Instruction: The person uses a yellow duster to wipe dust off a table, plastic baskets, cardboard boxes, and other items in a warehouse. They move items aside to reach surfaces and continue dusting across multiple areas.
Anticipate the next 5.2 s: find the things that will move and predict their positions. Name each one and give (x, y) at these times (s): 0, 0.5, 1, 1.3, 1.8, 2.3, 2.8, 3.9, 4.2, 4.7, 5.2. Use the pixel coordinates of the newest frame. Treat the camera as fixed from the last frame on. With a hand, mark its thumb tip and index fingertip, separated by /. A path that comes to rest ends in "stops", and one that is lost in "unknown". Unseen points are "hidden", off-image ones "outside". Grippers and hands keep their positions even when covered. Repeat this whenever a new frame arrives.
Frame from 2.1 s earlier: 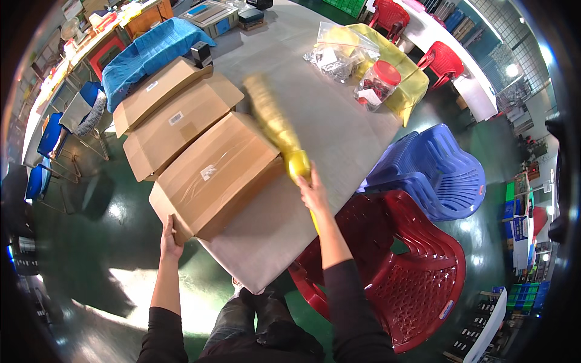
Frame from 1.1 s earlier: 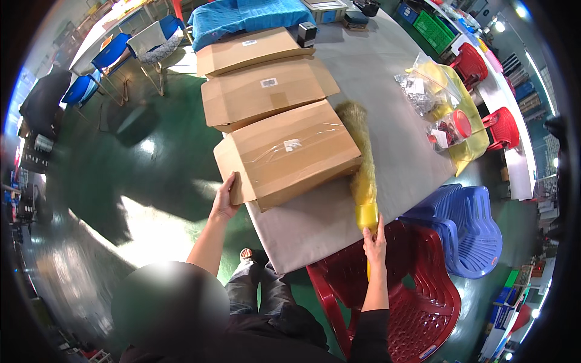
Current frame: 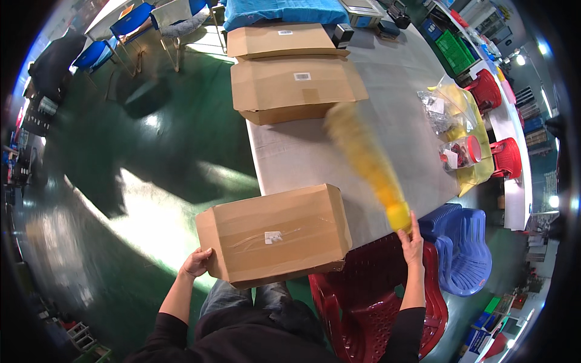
yellow duster: (381, 181) (333, 164) (413, 196) (421, 233) (315, 276) (319, 256) (385, 228) (407, 119) (359, 99) (364, 79) (385, 118)
cardboard box with clear tape and torn label: (274, 236) (275, 236) (283, 232) (315, 182) (323, 142) (327, 141) stops
small black box with barcode: (342, 35) (342, 35) (342, 35) (342, 35) (342, 35) (342, 35) (342, 35) (344, 44) (326, 3) (315, 1) (334, 22)
left hand: (210, 249)/(219, 245) (210, 249)/(219, 245) (219, 247)/(227, 243) (252, 193)/(256, 191) (264, 135)/(267, 138) (246, 144)/(248, 147) (155, 164)/(159, 164) (348, 39)/(350, 29) outside outside (343, 11)/(348, 3)
right hand: (400, 229)/(414, 211) (373, 196)/(373, 170) (419, 236)/(429, 226) (416, 266)/(425, 262) (353, 309)/(359, 287) (361, 288)/(374, 264) (377, 272)/(381, 269) (405, 147)/(414, 155) (382, 119)/(390, 123) (384, 99)/(395, 102) (394, 140)/(404, 149)

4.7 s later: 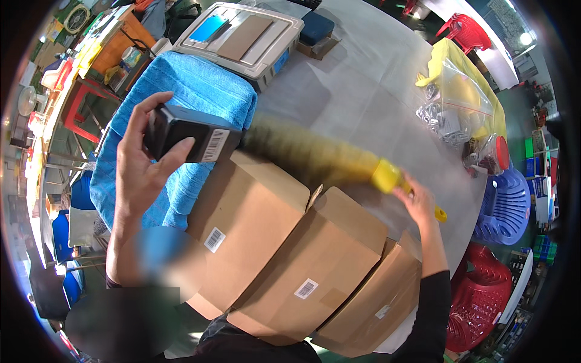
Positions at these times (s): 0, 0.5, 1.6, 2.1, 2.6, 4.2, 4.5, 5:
yellow duster: (350, 162) (398, 185) (455, 241) (401, 222) (455, 253) (367, 346) outside (159, 273)
small black box with barcode: (191, 136) (250, 122) (279, 133) (272, 125) stops
left hand: (189, 141)/(170, 97) (260, 125)/(249, 89) (322, 180)/(338, 154) (417, 274)/(425, 258) (412, 270)/(417, 255) (268, 346)/(277, 345) (184, 341)/(182, 334) (167, 345)/(166, 341)
right hand: (399, 189)/(408, 171) (427, 223)/(436, 211) (450, 283)/(460, 273) (428, 246)/(428, 230) (450, 293)/(457, 284) outside outside (183, 301)/(188, 285)

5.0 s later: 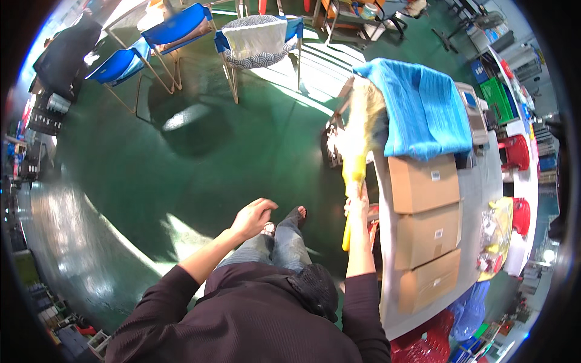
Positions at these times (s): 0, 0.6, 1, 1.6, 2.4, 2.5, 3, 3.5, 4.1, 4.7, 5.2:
yellow duster: (355, 154) (350, 125) (337, 58) (406, 50) (471, 59) (483, 68) (513, 113) (491, 162) (507, 163) (499, 157) (497, 161)
left hand: (269, 211)/(274, 207) (234, 150)/(238, 147) (270, 37)/(275, 38) (361, 43)/(363, 48) (425, 45)/(426, 48) (423, 49)/(423, 52) (427, 41)/(425, 40) (500, 99)/(499, 101) (506, 170)/(505, 171) (501, 222)/(506, 224) (497, 233)/(497, 231)
right hand: (358, 188)/(362, 182) (360, 155)/(363, 154) (348, 87)/(355, 88) (399, 56)/(403, 68) (463, 53)/(463, 62) (475, 61)/(475, 69) (506, 104)/(503, 104) (490, 157)/(487, 159) (506, 138)/(505, 143) (506, 146)/(503, 142) (507, 158)/(502, 152)

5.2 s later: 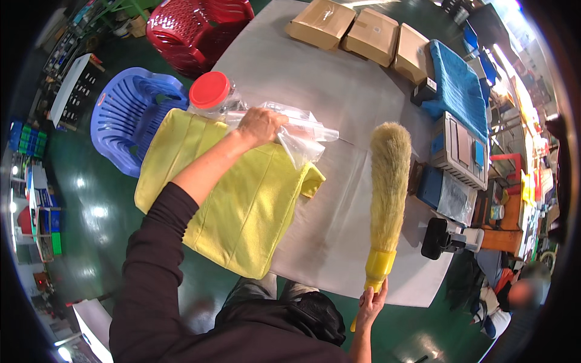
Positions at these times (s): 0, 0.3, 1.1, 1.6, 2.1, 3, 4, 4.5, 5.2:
yellow duster: (384, 236) (386, 230) (376, 231) (378, 231) (378, 232) (393, 163) (407, 159) (365, 204) (337, 317)
clear zip bags of parts: (290, 132) (295, 112) (313, 125) (311, 125) (307, 123) (133, 135) (273, 72) (281, 86) (285, 125)
left hand: (272, 123)/(286, 116) (278, 92)/(287, 91) (306, 134)/(308, 102) (309, 135)/(304, 80) (298, 108)/(302, 98) (70, 149)/(57, 127) (239, 42)/(236, 28) (260, 55)/(264, 44) (272, 120)/(275, 112)
right hand: (370, 288)/(383, 276) (370, 274)/(370, 270) (362, 272)/(363, 268) (363, 275)/(365, 270) (365, 273)/(375, 267) (446, 171)/(433, 141) (430, 204)/(437, 184) (393, 245)/(399, 221) (366, 345)/(377, 327)

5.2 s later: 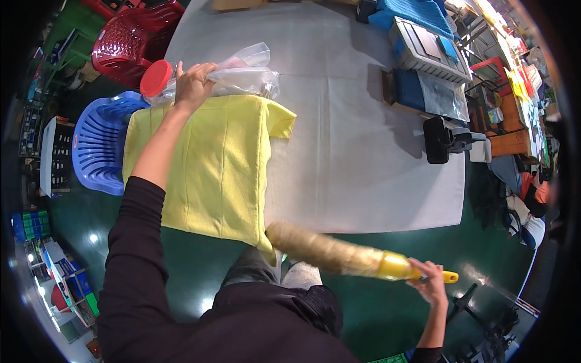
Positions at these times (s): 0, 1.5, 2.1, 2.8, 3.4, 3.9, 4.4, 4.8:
yellow duster: (363, 260) (362, 174) (373, 187) (378, 246) (380, 197) (466, 224) (477, 195) (471, 82)
black device with keypad: (448, 141) (448, 141) (448, 141) (456, 143) (456, 117) (399, 109) (292, 255) (312, 257)
left hand: (216, 77)/(217, 69) (228, 200)/(228, 197) (247, 230)/(247, 226) (470, 142)/(469, 126) (486, 114)/(482, 96) (454, 87)/(442, 65) (310, 258)/(293, 234) (329, 261)/(314, 242)
right hand: (407, 284)/(411, 259) (374, 217)/(382, 195) (391, 239)/(395, 216) (396, 291)/(405, 269) (392, 242)/(399, 227) (451, 253)/(458, 248) (470, 228)/(474, 218) (474, 112)/(478, 104)

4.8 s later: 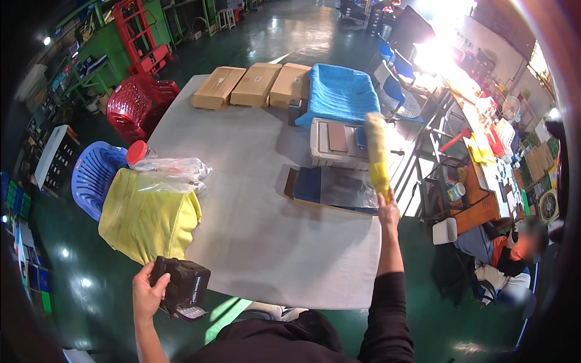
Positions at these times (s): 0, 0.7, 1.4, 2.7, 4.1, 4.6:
yellow duster: (379, 168) (350, 183) (370, 224) (364, 198) (292, 205) (317, 221)
black device with keypad: (182, 287) (234, 303) (266, 329) (255, 345) (258, 328) (256, 334)
left hand: (168, 276)/(166, 265) (222, 297)/(213, 285) (254, 326)/(244, 315) (242, 344)/(231, 336) (247, 324)/(237, 318) (245, 331)/(233, 324)
right hand: (378, 198)/(390, 188) (379, 213)/(382, 194) (410, 235)/(408, 219) (394, 224)/(395, 207) (329, 219)/(331, 206) (345, 248)/(342, 229)

